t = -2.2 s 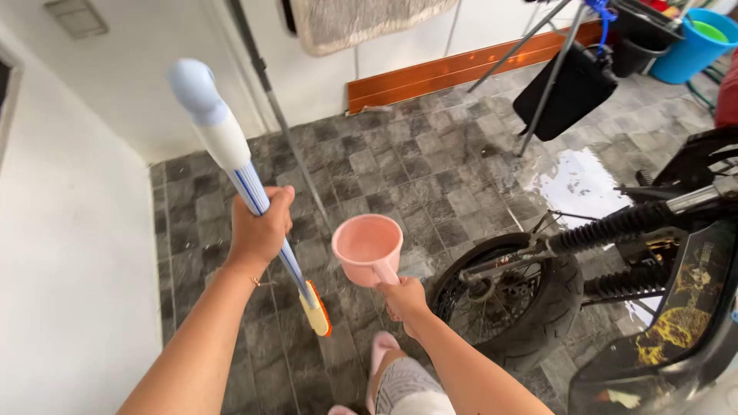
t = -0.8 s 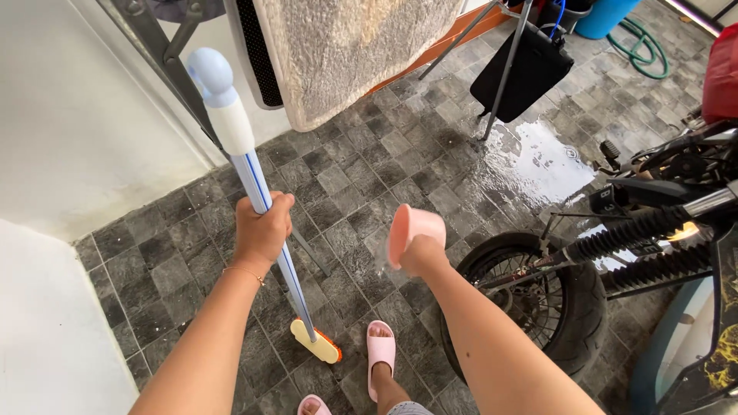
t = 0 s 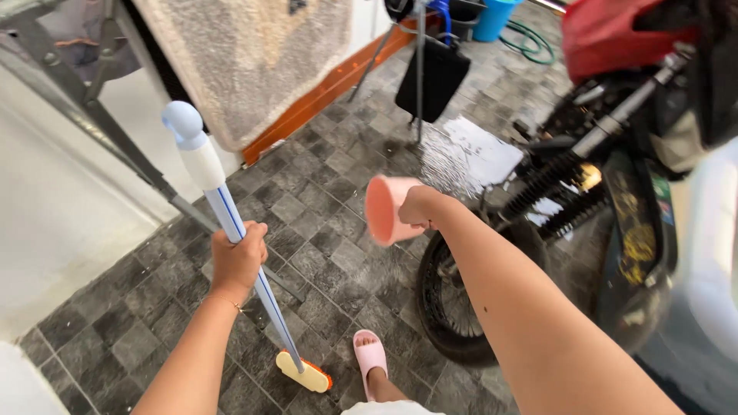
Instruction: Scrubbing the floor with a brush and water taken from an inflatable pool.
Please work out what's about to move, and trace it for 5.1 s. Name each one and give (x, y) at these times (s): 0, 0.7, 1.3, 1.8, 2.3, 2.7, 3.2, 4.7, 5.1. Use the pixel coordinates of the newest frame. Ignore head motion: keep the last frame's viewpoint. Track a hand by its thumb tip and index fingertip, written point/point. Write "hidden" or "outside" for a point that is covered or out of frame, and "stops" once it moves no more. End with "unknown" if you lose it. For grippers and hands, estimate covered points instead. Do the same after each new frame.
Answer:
long blue-handled scrub brush with yellow head: (258, 280) (389, 300) (626, 359) (695, 324) (733, 279) outside outside outside outside
pink plastic water dipper: (394, 210) (537, 290) outside outside outside outside outside outside outside
left hand: (265, 226)/(254, 251) (414, 248)/(409, 266) (701, 329)/(679, 341) outside/(735, 309) outside outside outside outside outside
right hand: (411, 217)/(418, 218) (566, 296)/(592, 301) outside outside outside outside outside outside outside

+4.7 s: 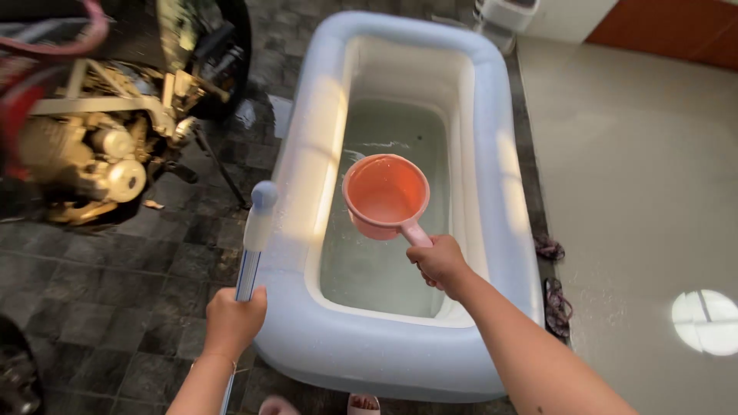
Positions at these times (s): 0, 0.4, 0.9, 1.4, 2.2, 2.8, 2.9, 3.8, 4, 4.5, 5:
long blue-handled scrub brush with yellow head: (234, 363) outside outside outside outside hidden hidden hidden hidden hidden outside
pink plastic water dipper: (386, 197) (353, 221) (289, 385) outside outside outside outside outside outside outside outside
left hand: (261, 286)/(256, 308) (176, 380)/(176, 399) outside outside outside unknown
right hand: (412, 258)/(416, 257) (395, 305)/(406, 304) outside outside outside outside outside outside outside outside outside

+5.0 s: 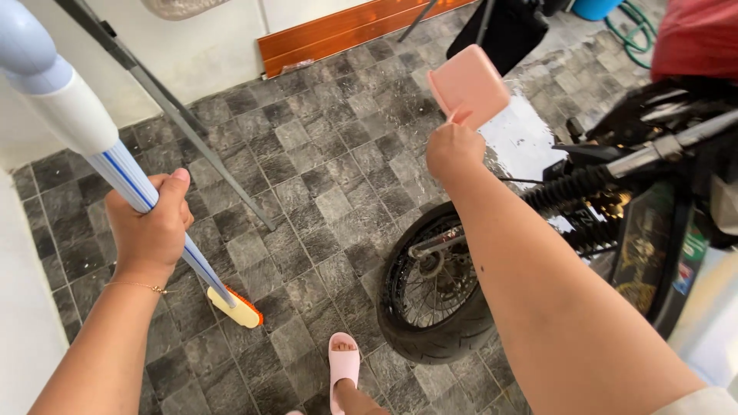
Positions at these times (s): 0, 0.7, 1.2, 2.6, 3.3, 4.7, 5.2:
long blue-handled scrub brush with yellow head: (188, 248) (267, 255) (375, 317) (613, 344) (691, 360) outside outside
pink plastic water dipper: (469, 88) (438, 244) (528, 331) outside outside (681, 340) (681, 340)
left hand: (184, 171)/(178, 210) (317, 210)/(295, 229) (401, 333)/(379, 333) (693, 334)/(656, 327) outside/(721, 346) outside outside
right hand: (445, 149)/(449, 140) (479, 259)/(487, 268) (626, 392)/(635, 408) outside outside outside outside

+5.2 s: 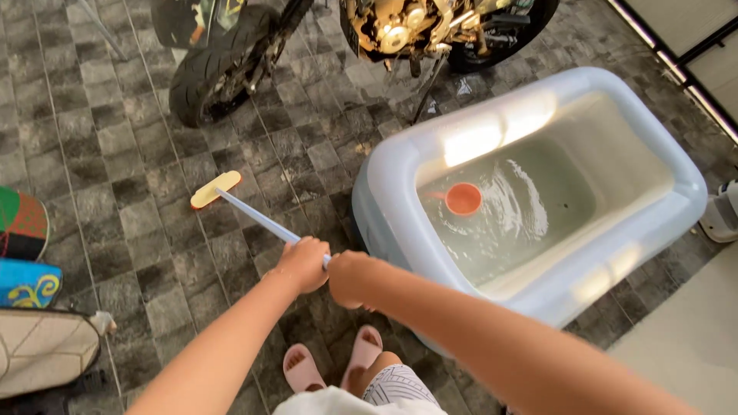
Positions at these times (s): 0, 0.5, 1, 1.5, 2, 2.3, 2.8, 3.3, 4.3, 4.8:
long blue-handled scrub brush with yellow head: (277, 229) (250, 249) (257, 267) (224, 276) (184, 273) (236, 312) (160, 265) (138, 223) (7, 74) (88, 46)
left hand: (333, 262)/(324, 260) (310, 283)/(305, 265) (324, 311)/(328, 270) (288, 363)/(306, 308) (232, 341)/(242, 296) (327, 375)/(325, 345) (226, 300)/(225, 290) (230, 228)/(208, 251) (107, 97)/(88, 110) (142, 12)/(152, 26)
right hand: (348, 282)/(346, 279) (323, 288)/(320, 281) (350, 295)/(351, 273) (322, 333)/(315, 302) (260, 320)/(255, 290) (353, 376)/(344, 339) (222, 316)/(207, 290) (211, 244)/(221, 232) (64, 82)/(67, 73) outside

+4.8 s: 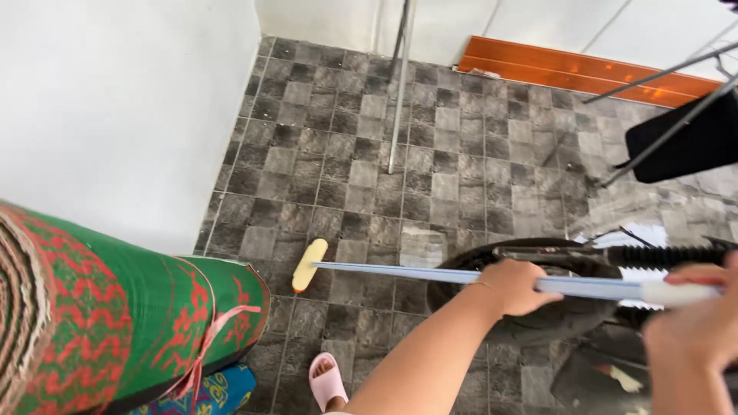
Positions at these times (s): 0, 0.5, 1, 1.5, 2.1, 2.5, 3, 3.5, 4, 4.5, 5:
long blue-handled scrub brush with yellow head: (450, 276) (398, 189) (343, 181) (417, 155) (408, 135) (309, 158) (385, 122) (415, 144) (319, 141) (407, 109) (322, 80)
left hand: (560, 297)/(541, 291) (459, 191)/(452, 191) (390, 200)/(384, 206) (496, 148)/(477, 167) (461, 144)/(457, 146) (358, 179)/(358, 184) (431, 130)/(430, 131) (470, 158)/(467, 159) (360, 168)/(361, 169) (466, 113)/(459, 125) (378, 89)/(374, 99)
right hand: (703, 257)/(686, 263) (570, 86)/(566, 112) (480, 148)/(469, 160) (608, 76)/(600, 96) (578, 37)/(567, 71) (432, 109)/(428, 122) (522, 27)/(517, 39) (559, 68)/(561, 83) (420, 110)/(426, 123) (563, 14)/(569, 26) (422, 21)/(422, 27)

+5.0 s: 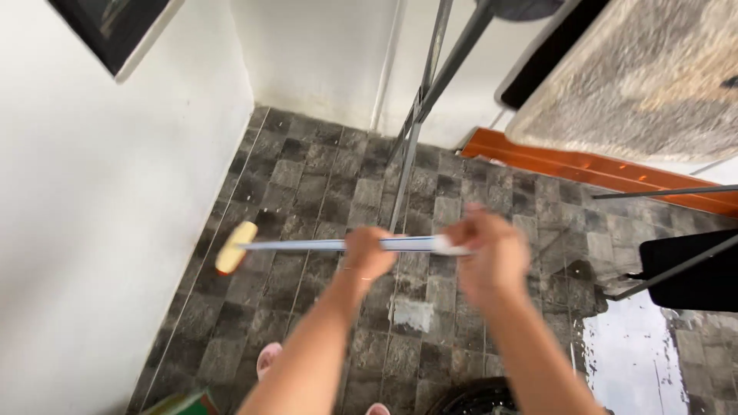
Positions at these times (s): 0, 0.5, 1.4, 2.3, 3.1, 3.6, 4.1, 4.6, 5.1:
long blue-handled scrub brush with yellow head: (337, 244) (371, 215) (283, 201) (284, 223) (306, 231) (284, 186) (295, 180) (291, 178) (344, 199)
left hand: (404, 238)/(398, 245) (432, 236)/(434, 239) (319, 263)/(320, 240) (276, 276)/(287, 250) (247, 335)/(255, 334) (246, 298)/(250, 299) (193, 260)/(198, 263) (185, 267)/(187, 273) (216, 246)/(219, 250)
right hand: (473, 211)/(474, 225) (551, 189)/(535, 217) (311, 268)/(320, 243) (305, 278)/(315, 252) (347, 283)/(351, 265) (314, 231)/(321, 215) (331, 240)/(345, 223) (335, 253)/(346, 229) (401, 278)/(406, 249)

